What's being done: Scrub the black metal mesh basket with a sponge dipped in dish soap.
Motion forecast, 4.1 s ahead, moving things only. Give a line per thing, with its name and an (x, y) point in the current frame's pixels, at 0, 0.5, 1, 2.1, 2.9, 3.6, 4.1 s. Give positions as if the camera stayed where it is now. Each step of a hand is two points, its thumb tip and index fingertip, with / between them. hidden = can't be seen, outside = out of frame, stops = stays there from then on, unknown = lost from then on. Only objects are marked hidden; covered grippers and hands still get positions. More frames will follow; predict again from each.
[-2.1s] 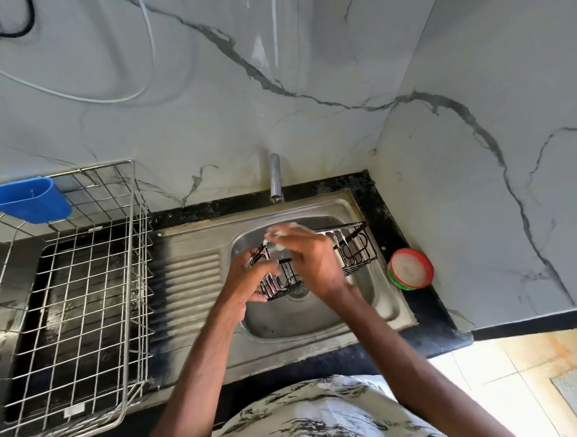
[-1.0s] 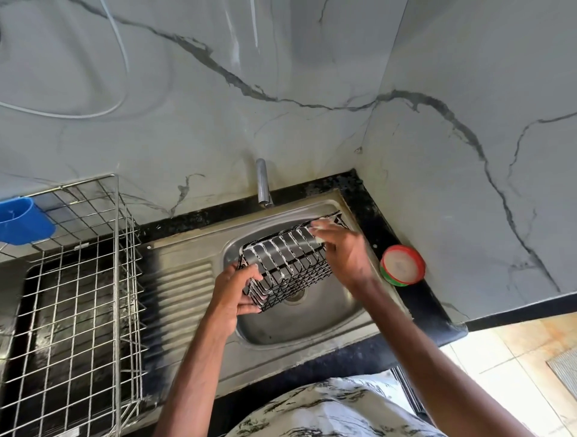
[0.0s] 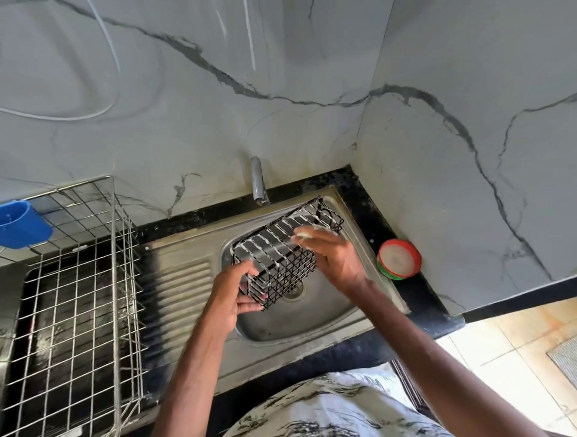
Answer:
black wire mesh basket: (285, 252) (285, 256) (285, 259) (286, 262) (287, 243) (284, 230) (286, 238)
pale green soapy sponge: (302, 236) (321, 219) (308, 235) (284, 240) (311, 215) (329, 203) (327, 211)
left hand: (260, 266)/(260, 273) (256, 270)/(259, 274) (260, 275)/(262, 278) (269, 268)/(261, 270) (237, 244)/(228, 233) (259, 268)/(240, 222) (259, 252)/(235, 223)
right hand: (317, 234)/(297, 235) (333, 221)/(314, 220) (321, 224)/(303, 225) (297, 238)/(284, 227) (317, 213)/(304, 208) (331, 198)/(322, 193) (324, 212)/(311, 202)

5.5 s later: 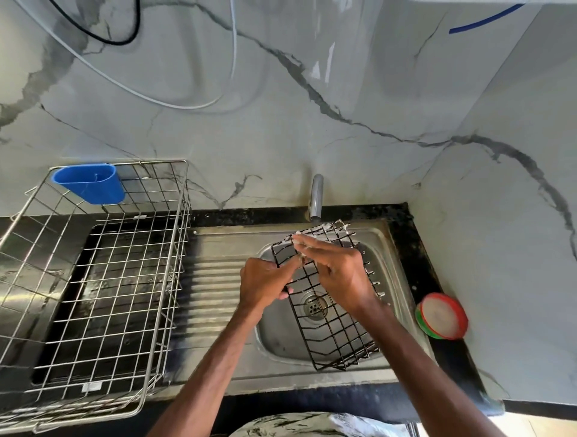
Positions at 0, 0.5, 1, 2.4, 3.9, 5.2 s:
black wire mesh basket: (329, 297) (325, 300) (325, 292) (329, 291) (341, 281) (376, 290)
pale green soapy sponge: (301, 243) (300, 247) (319, 247) (318, 247) (314, 314) (403, 278)
left hand: (301, 258)/(286, 281) (301, 258)/(283, 281) (299, 255)/(285, 277) (298, 258)/(290, 278) (306, 258)/(297, 281) (342, 251)/(337, 273)
right hand: (328, 258)/(300, 240) (322, 259)/(294, 246) (334, 272)/(313, 248) (338, 250)/(322, 236) (336, 324)/(309, 323) (413, 297)/(394, 276)

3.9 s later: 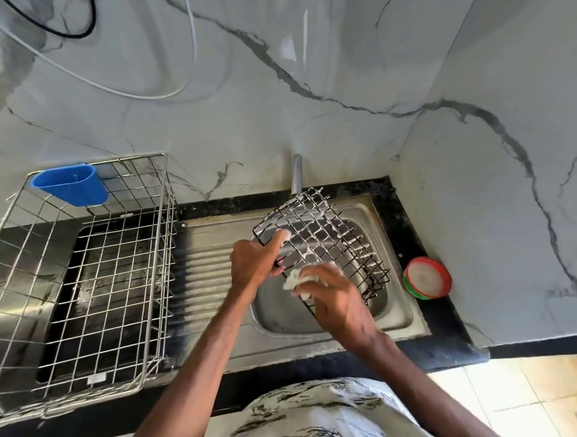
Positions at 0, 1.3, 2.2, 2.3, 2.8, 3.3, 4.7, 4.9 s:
black wire mesh basket: (323, 250) (355, 253) (368, 242) (368, 238) (364, 237) (359, 230) (344, 211) (350, 212)
pale green soapy sponge: (298, 281) (378, 238) (370, 249) (374, 247) (373, 244) (405, 213) (385, 266) (396, 239)
left hand: (287, 231)/(282, 255) (319, 219)/(317, 241) (335, 209)/(325, 234) (338, 209)/(323, 235) (338, 203)/(318, 225) (326, 197)/(316, 216) (303, 183)/(295, 205) (314, 188)/(309, 205)
right hand: (320, 287)/(294, 290) (389, 254)/(369, 236) (396, 260)/(378, 245) (392, 264)/(379, 244) (387, 251)/(374, 231) (419, 217)/(409, 200) (399, 279)/(379, 268) (414, 248)/(399, 228)

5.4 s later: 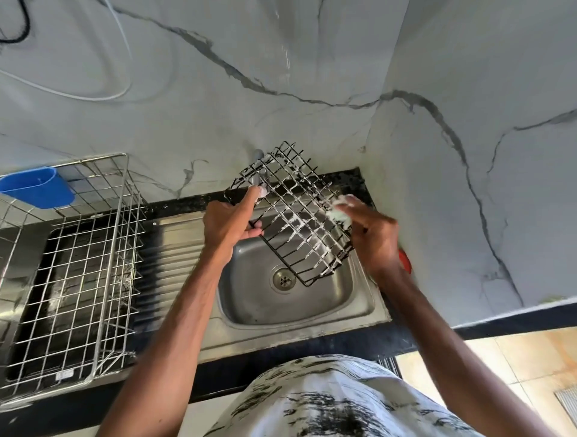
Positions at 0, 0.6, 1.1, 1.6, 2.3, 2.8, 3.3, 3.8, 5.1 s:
black wire mesh basket: (294, 212) (297, 212) (301, 199) (297, 197) (295, 209) (300, 225) (307, 228) (298, 234) (298, 235)
pale green soapy sponge: (341, 211) (344, 207) (306, 262) (337, 227) (357, 207) (354, 202) (343, 199) (326, 207) (334, 199)
left hand: (262, 190)/(255, 212) (263, 190)/(256, 214) (255, 175)/(250, 188) (251, 174)/(247, 190) (237, 191)/(244, 200) (251, 232)/(267, 248) (290, 237)/(298, 244) (294, 246)/(309, 255) (293, 247)/(311, 265)
right hand: (364, 221)/(341, 205) (364, 216)/(344, 197) (326, 279)/(300, 274) (360, 240)/(338, 230) (384, 219)/(366, 201) (368, 218)/(359, 192) (361, 206)/(344, 184) (342, 210)/(327, 190) (336, 204)/(342, 181)

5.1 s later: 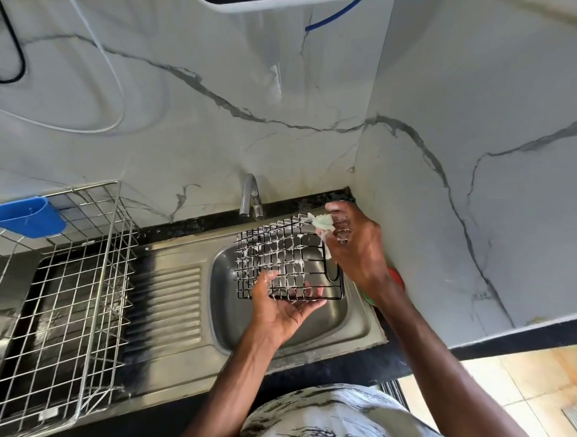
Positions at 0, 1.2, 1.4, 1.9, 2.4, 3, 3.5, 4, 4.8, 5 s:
black wire mesh basket: (288, 259) (281, 257) (281, 257) (292, 265) (289, 263) (280, 259) (281, 261) (278, 264) (283, 272) (279, 262)
pale green soapy sponge: (322, 223) (290, 267) (302, 282) (323, 228) (326, 240) (324, 277) (312, 269) (325, 277) (313, 241) (323, 236)
left hand: (284, 272)/(303, 288) (277, 265)/(300, 294) (269, 264)/(302, 281) (283, 273)/(314, 293) (279, 272)/(309, 291) (277, 267)/(304, 282) (279, 263)/(307, 273) (278, 265)/(302, 278) (288, 290)/(261, 289) (291, 289)/(243, 268)
right hand: (324, 229)/(329, 206) (313, 271)/(289, 263) (325, 291)/(299, 278) (335, 232)/(320, 213) (341, 248)/(325, 227) (335, 282)/(321, 260) (331, 276)/(317, 256) (337, 280)/(328, 264) (315, 243)/(312, 231) (325, 239)/(321, 229)

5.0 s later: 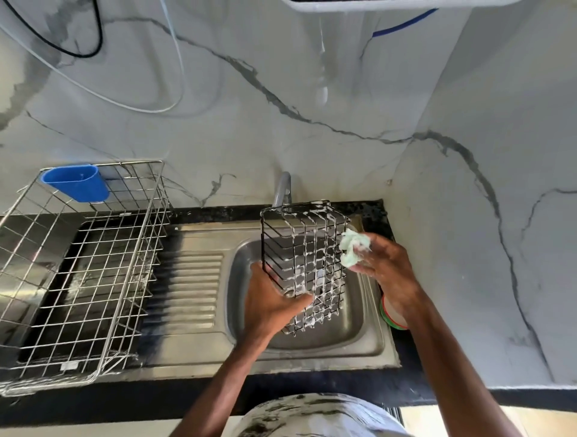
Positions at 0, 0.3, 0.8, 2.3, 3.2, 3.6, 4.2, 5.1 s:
black wire mesh basket: (305, 265) (308, 256) (327, 258) (327, 246) (317, 267) (316, 264) (337, 262) (330, 273)
pale green soapy sponge: (353, 247) (353, 238) (377, 224) (381, 244) (373, 221) (341, 232) (305, 260) (377, 241)
left hand: (313, 295)/(268, 265) (315, 290)/(275, 255) (296, 268)/(296, 256) (289, 286)/(278, 275) (269, 297)/(267, 289) (280, 295)/(271, 291) (299, 289)/(289, 283) (298, 292)/(292, 286)
right hand: (356, 251)/(353, 239) (354, 244)/(349, 233) (373, 233)/(379, 227) (381, 250)/(375, 247) (379, 233)/(361, 209) (346, 250)/(325, 240) (311, 280)/(289, 268) (395, 260)/(374, 237)

